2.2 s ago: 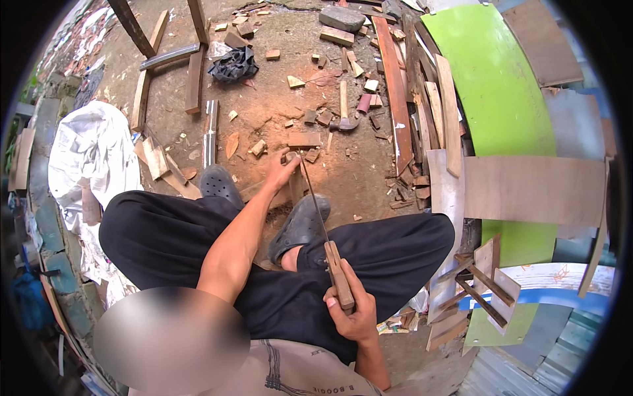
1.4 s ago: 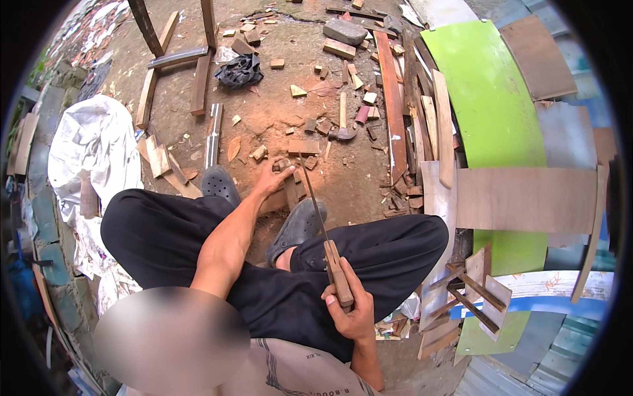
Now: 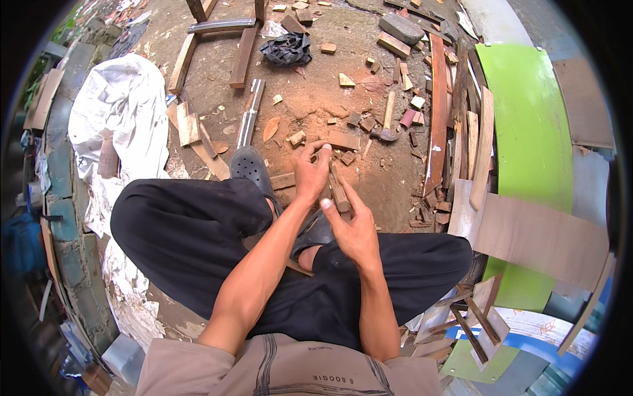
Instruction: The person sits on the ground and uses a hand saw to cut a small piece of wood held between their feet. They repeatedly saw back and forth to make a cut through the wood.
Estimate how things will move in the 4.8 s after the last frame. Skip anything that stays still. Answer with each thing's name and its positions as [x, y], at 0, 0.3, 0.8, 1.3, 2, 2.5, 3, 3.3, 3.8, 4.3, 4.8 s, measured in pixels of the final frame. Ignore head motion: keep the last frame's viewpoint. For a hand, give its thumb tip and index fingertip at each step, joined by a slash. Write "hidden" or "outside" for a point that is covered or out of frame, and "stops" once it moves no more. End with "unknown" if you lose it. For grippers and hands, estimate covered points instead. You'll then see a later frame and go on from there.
hand saw with wooden handle: [331, 174] [338, 206] [333, 173] [331, 166] [339, 185] [336, 174] [332, 158] [337, 205] [335, 201] [326, 177] [325, 179]
left hand: [328, 146]/[328, 146] [352, 222]/[366, 224] [349, 167]/[359, 181] [333, 155]/[343, 169] [342, 181]/[347, 195] [340, 162]/[346, 177] [337, 152]/[339, 167] [349, 227]/[353, 235] [351, 213]/[352, 223] [333, 171]/[339, 188] [340, 187]/[342, 200]
right hand: [324, 200]/[344, 175] [354, 262]/[357, 227] [347, 194]/[346, 181] [325, 186]/[336, 174] [336, 215]/[345, 195] [331, 190]/[342, 175] [325, 180]/[332, 172] [331, 267]/[350, 231] [335, 252]/[345, 228] [321, 207]/[332, 189] [331, 222]/[339, 203]

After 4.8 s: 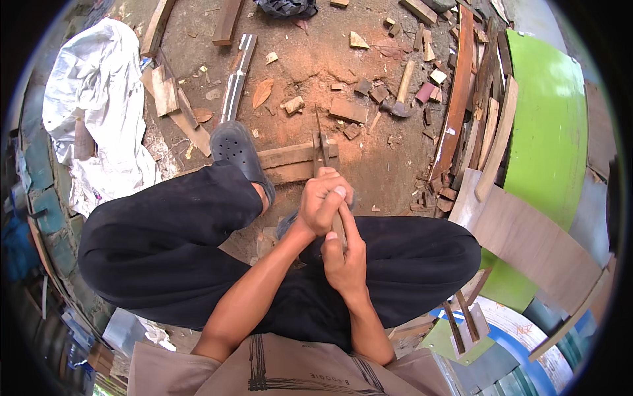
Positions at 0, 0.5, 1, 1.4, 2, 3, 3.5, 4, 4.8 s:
hand saw with wooden handle: [327, 176] [336, 213] [337, 223] [326, 164] [335, 223] [333, 208] [333, 195] [328, 148] [331, 147]
left hand: [345, 191]/[345, 203] [351, 245]/[351, 250] [358, 267]/[357, 273] [344, 178]/[349, 193] [358, 268]/[353, 272] [353, 241]/[352, 246] [353, 225]/[352, 232] [348, 149]/[347, 164] [355, 149]/[355, 155]
right hand: [331, 232]/[341, 203] [337, 292]/[347, 252] [344, 304]/[351, 267] [337, 215]/[343, 187] [343, 299]/[350, 262] [340, 271]/[346, 240] [342, 261]/[347, 230] [338, 184]/[342, 161] [343, 186]/[345, 163]

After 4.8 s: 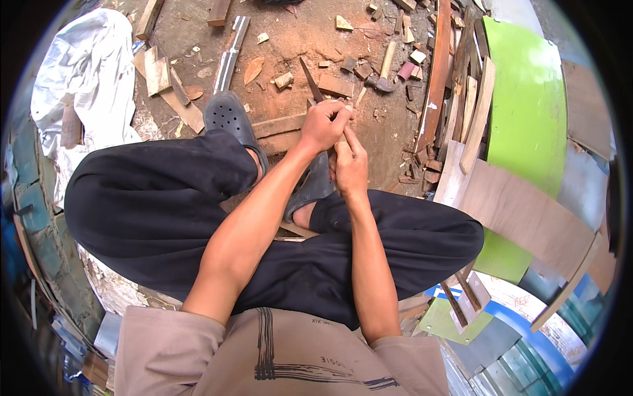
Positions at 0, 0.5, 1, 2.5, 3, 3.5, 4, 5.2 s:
hand saw with wooden handle: [324, 109] [325, 122] [323, 95] [338, 162] [345, 189] [345, 191] [342, 182] [336, 171]
short brown wood piece with saw cuts: [311, 108] [311, 108] hidden [312, 129] stops
left hand: [348, 108]/[348, 117] [355, 131]/[361, 142] [322, 90]/[328, 93] [293, 97]/[303, 112] [291, 90]/[300, 111] [290, 89]/[300, 113] [289, 85]/[297, 109] [296, 85]/[304, 110]
right hand: [338, 144]/[338, 125] [343, 171]/[343, 149] [334, 122]/[337, 104] [354, 208]/[352, 174] [364, 244]/[362, 209] [366, 249]/[364, 214] [362, 230]/[362, 200] [348, 213]/[349, 179]

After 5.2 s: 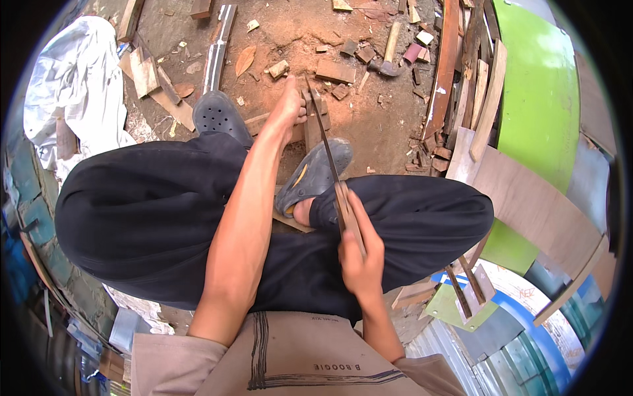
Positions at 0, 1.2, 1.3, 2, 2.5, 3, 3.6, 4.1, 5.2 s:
hand saw with wooden handle: [334, 174] [320, 113] [321, 108] [331, 145] [322, 103] [320, 101] [329, 144] [325, 126] [389, 218]
left hand: [290, 75]/[302, 100] [302, 75]/[313, 103] [295, 78]/[306, 107] [293, 73]/[299, 101] [294, 71]/[308, 101] [295, 75]/[311, 101] [296, 74]/[307, 100] [295, 69]/[303, 99] [324, 104]/[301, 80]
right hand: [347, 220]/[349, 183] [332, 169]/[339, 141] [327, 145]/[329, 119] [344, 192]/[345, 161] [334, 145]/[338, 120] [330, 137]/[334, 114] [342, 186]/[342, 154] [335, 170]/[336, 142] [387, 284]/[392, 252]

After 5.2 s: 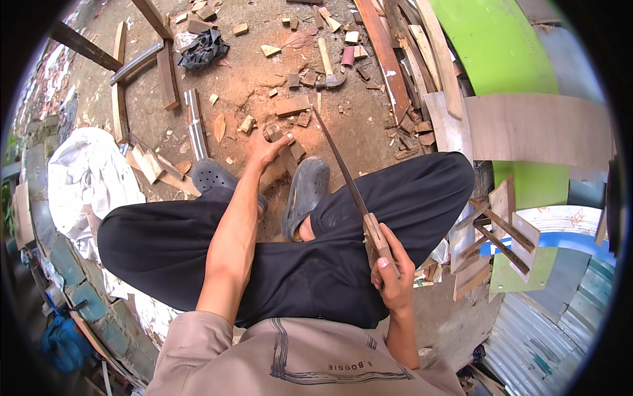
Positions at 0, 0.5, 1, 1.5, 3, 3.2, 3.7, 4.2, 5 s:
hand saw with wooden handle: [358, 198] [368, 209] [338, 184] [299, 163] [313, 188] [310, 188] [292, 169] [272, 166] [256, 125]
short brown wood piece with saw cuts: [284, 151] [285, 153] [286, 142] [285, 146] [284, 145] [285, 146] [266, 140] stops
left hand: [290, 136]/[267, 126] [288, 134]/[270, 129] [289, 131]/[266, 128] [293, 138]/[268, 134] [258, 121]/[264, 124] [258, 129]/[267, 131] [279, 116]/[293, 125] [306, 169]/[321, 142] [265, 112]/[285, 119]
right hand: [380, 258]/[379, 229] [389, 272]/[392, 241] [374, 261]/[375, 212] [319, 223]/[328, 181] [333, 254]/[341, 203] [329, 251]/[337, 202] [310, 226]/[320, 179] [306, 188]/[316, 162] [275, 132]/[272, 123]

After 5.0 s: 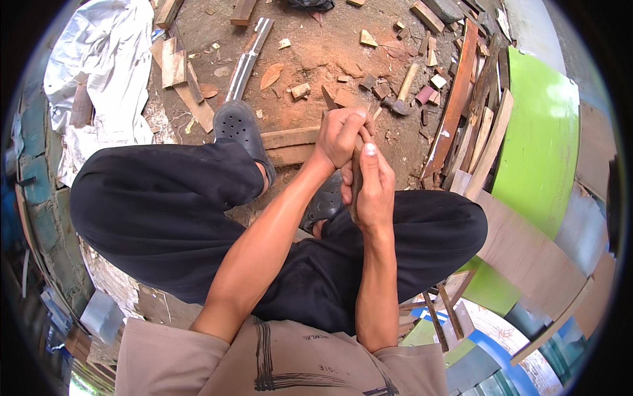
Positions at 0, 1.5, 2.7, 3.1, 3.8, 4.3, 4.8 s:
hand saw with wooden handle: [341, 121] [355, 182] [352, 199] [350, 196] [299, 148] [303, 147] [339, 141]
short brown wood piece with saw cuts: [332, 136] [332, 136] [332, 136] [332, 136] [332, 136] [299, 146] [331, 144]
left hand: [362, 118]/[367, 133] [377, 219]/[373, 222] [376, 235]/[368, 238] [373, 234]/[365, 235] [268, 126]/[281, 118] [288, 122]/[303, 135] [325, 116]/[323, 129]
right hand: [364, 149]/[356, 130] [344, 267]/[372, 217] [346, 284]/[358, 237] [342, 278]/[359, 229] [287, 206]/[303, 157] [304, 195]/[314, 153] [342, 185]/[354, 147]

